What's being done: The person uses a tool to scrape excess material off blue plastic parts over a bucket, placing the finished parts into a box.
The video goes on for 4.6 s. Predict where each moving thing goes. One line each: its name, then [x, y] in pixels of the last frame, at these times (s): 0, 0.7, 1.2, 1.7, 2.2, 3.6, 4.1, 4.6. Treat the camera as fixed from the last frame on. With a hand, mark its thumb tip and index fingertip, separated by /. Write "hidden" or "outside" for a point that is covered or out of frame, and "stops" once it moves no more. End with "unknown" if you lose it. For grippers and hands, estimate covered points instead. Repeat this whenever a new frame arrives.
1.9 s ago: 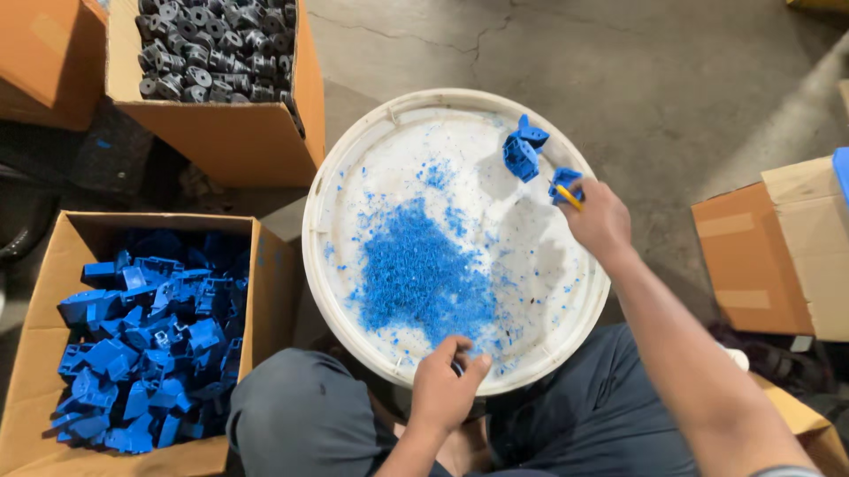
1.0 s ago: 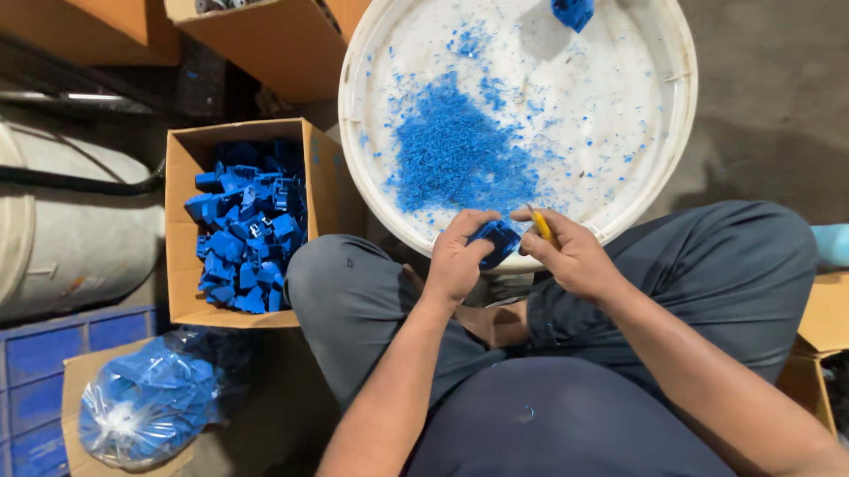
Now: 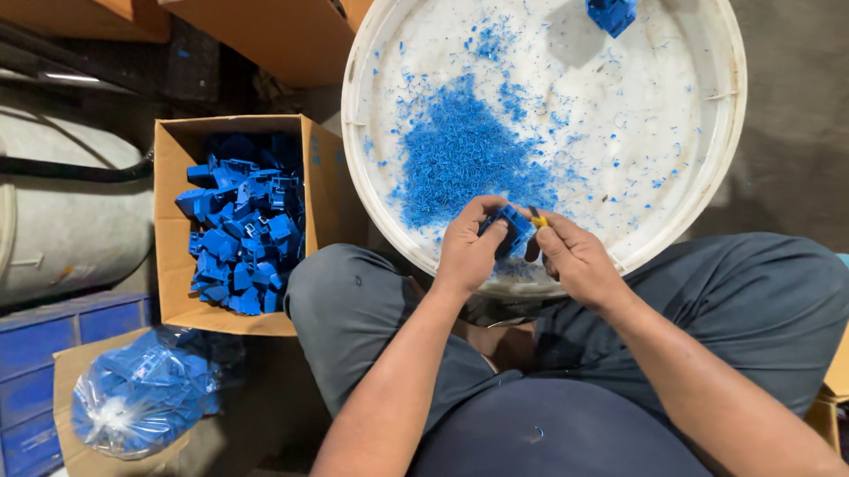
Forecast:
blue plastic part: [513, 231] [505, 256] [506, 257] [506, 261] [506, 260] [522, 238] stops
yellow-handled scraping knife: [539, 221] [532, 252] [529, 254] [525, 254] [523, 259] [534, 258] [536, 249] [539, 252]
left hand: [504, 222]/[508, 206] [498, 224]/[504, 204] [502, 227]/[508, 209] [505, 225]/[511, 210] [505, 224]/[511, 211] [519, 205]/[525, 188] stops
right hand: [542, 233]/[527, 213] [494, 292]/[520, 246] [494, 291]/[525, 256] [498, 292]/[526, 260] [499, 289]/[527, 267] [505, 269]/[541, 267] [503, 269]/[540, 257] [506, 271]/[544, 260]

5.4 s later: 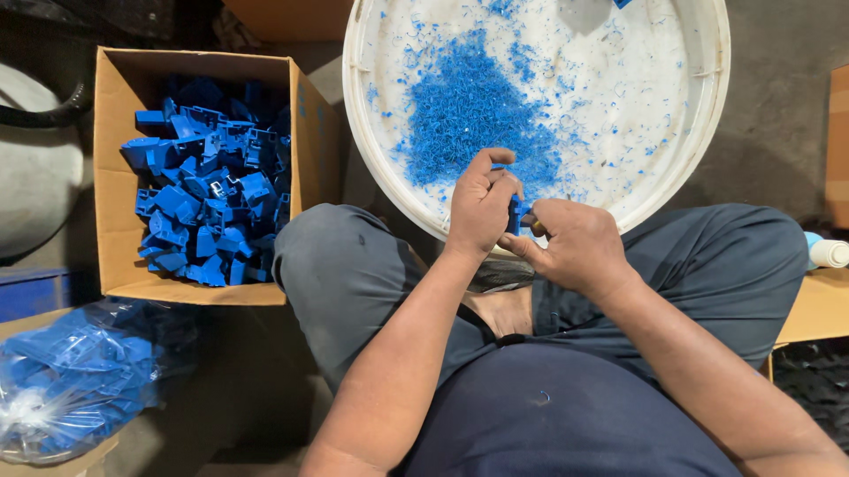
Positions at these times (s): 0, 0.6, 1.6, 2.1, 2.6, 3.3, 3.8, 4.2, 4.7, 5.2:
blue plastic part: [515, 215] [514, 213] [515, 202] [516, 205] [522, 205] [526, 207] [525, 201] [510, 182] [517, 185] [512, 206]
yellow-handled scraping knife: [533, 221] [532, 223] [550, 205] [551, 196] [552, 194] [549, 207] [540, 216] [543, 206] [538, 216] [547, 217]
left hand: [511, 179]/[515, 162] [513, 176]/[517, 160] [505, 161]/[510, 174] [504, 164]/[518, 180] [511, 165]/[521, 186] [518, 168]/[525, 192] [515, 166]/[513, 190] [511, 189]/[511, 189] [513, 198]/[511, 193] [509, 175]/[511, 188]
right hand: [502, 242]/[535, 230] [503, 239]/[541, 235] [528, 212]/[543, 212] [515, 224]/[550, 201] [513, 233]/[555, 200] [511, 242]/[552, 218] [520, 224]/[550, 234] [513, 220]/[537, 219] [511, 222]/[547, 236] [516, 238]/[543, 225]

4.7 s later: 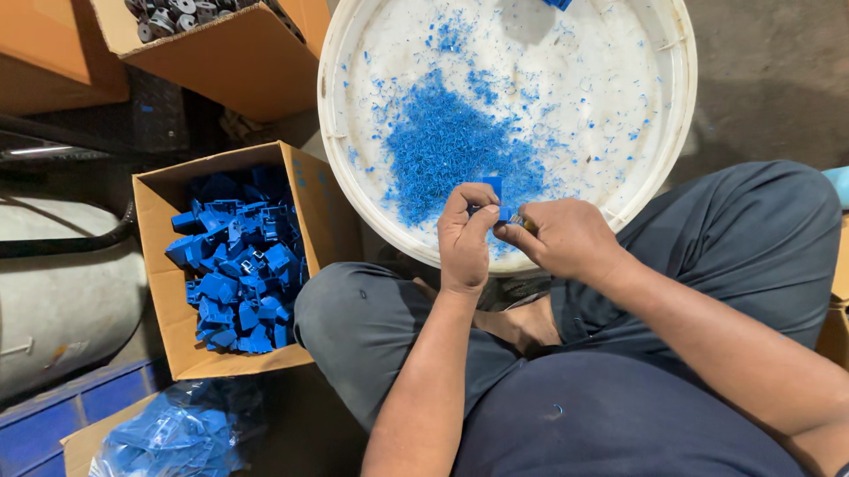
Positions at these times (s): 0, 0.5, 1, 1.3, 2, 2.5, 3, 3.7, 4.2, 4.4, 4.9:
blue plastic part: [492, 199] [494, 219] [504, 226] [507, 225] [507, 226] [504, 223] [505, 220] [504, 223] [502, 221] [493, 219] [487, 214]
yellow-handled scraping knife: [523, 221] [530, 222] [525, 217] [528, 213] [528, 222] [526, 224] [531, 245] [525, 232] [527, 240] [529, 245] [525, 225]
left hand: [493, 212]/[489, 208] [483, 192]/[489, 202] [492, 189]/[496, 211] [496, 186]/[500, 209] [501, 185]/[499, 210] [494, 183]/[497, 207] [495, 183]/[497, 207] [490, 183]/[495, 208] [487, 184]/[492, 209] [468, 183]/[476, 207] [450, 188]/[469, 197]
right hand: [497, 235]/[538, 238] [504, 249]/[530, 229] [507, 264]/[533, 224] [508, 266]/[535, 220] [506, 262]/[535, 229] [501, 262]/[534, 235] [503, 260]/[537, 246] [499, 262]/[534, 238] [498, 259]/[542, 246] [498, 256]/[536, 249] [494, 237]/[532, 238]

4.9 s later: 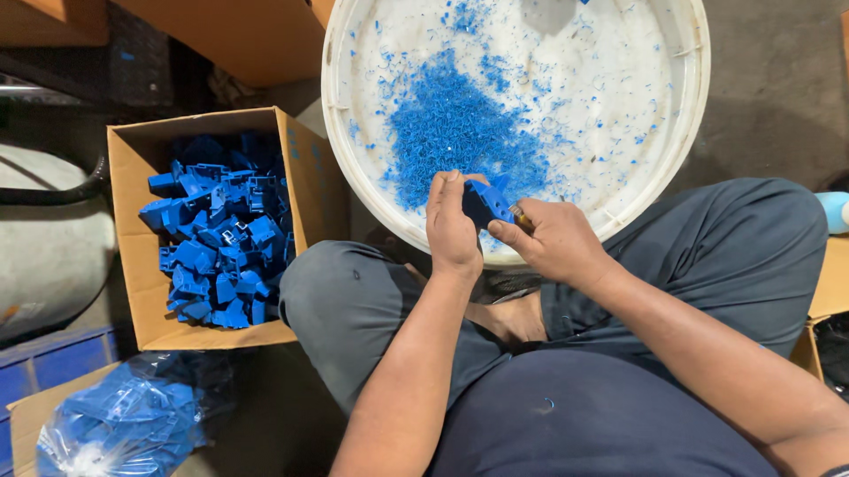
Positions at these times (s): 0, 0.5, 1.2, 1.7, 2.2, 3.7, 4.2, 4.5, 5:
blue plastic part: [486, 204] [488, 203] [502, 213] [497, 208] [499, 209] [505, 212] [506, 214] [503, 208] [503, 208]
yellow-handled scraping knife: [523, 219] [520, 228] [542, 189] [536, 213] [528, 214] [533, 217] [534, 227] [533, 232] [548, 198]
left hand: [451, 173]/[469, 184] [450, 173]/[466, 190] [485, 169]/[489, 188] [473, 164]/[481, 187] [479, 166]/[487, 186] [478, 168]/[489, 190] [481, 171]/[489, 194] [477, 172]/[484, 179] [500, 179]/[479, 183]
right hand: [491, 228]/[527, 232] [492, 235]/[523, 243] [515, 191]/[531, 190] [511, 233]/[523, 207] [496, 240]/[521, 214] [506, 244]/[531, 221] [508, 243]/[544, 237] [506, 249]/[540, 245] [521, 209]/[530, 210]

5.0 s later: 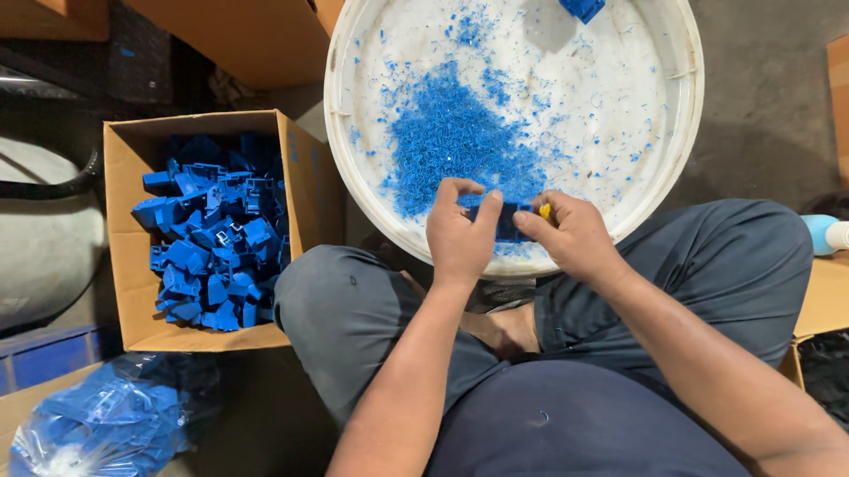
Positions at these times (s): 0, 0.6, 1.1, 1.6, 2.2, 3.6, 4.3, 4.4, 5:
yellow-handled scraping knife: [545, 211] [531, 217] [531, 219] [529, 235] [528, 232] [532, 215] [530, 238] [533, 227] [529, 220]
left hand: [499, 190]/[479, 193] [497, 194]/[495, 203] [499, 193]/[494, 201] [499, 193]/[493, 203] [497, 191]/[487, 200] [494, 187]/[497, 211] [488, 188]/[490, 214] [476, 183]/[483, 213] [492, 190]/[493, 212]
right hand: [518, 220]/[528, 221] [501, 267]/[522, 225] [502, 266]/[531, 232] [498, 262]/[540, 249] [496, 261]/[531, 245] [501, 243]/[531, 222] [503, 244]/[532, 250] [503, 241]/[528, 235] [505, 240]/[534, 224]

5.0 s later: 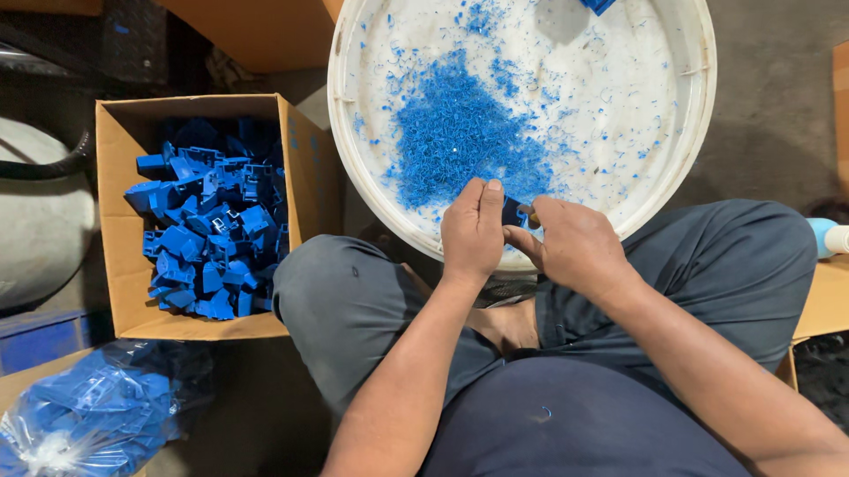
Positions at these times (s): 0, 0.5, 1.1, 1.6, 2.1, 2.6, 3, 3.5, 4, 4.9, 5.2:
blue plastic part: [512, 215] [504, 212] [496, 194] [498, 194] [496, 204] [503, 219] [506, 221] [506, 222] [501, 216] stops
yellow-handled scraping knife: [531, 215] [525, 223] [528, 218] [527, 222] [526, 220] [530, 207] [528, 211] [527, 215] [520, 229] [521, 216] [522, 219]
left hand: [494, 182]/[495, 205] [490, 176]/[488, 202] [489, 205]/[486, 196] [492, 206]/[489, 196] [487, 192]/[488, 190] [498, 183]/[503, 203] [502, 184]/[505, 204] [505, 184]/[504, 206] [499, 181]/[499, 204] stops
right hand: [506, 234]/[536, 219] [500, 239]/[525, 235] [494, 233]/[526, 232] [495, 232]/[527, 236] [497, 231]/[529, 233] [497, 259]/[527, 213] [497, 259]/[530, 221] [495, 260]/[533, 229] [493, 253]/[522, 233] [499, 258]/[527, 223] [495, 258]/[528, 228]

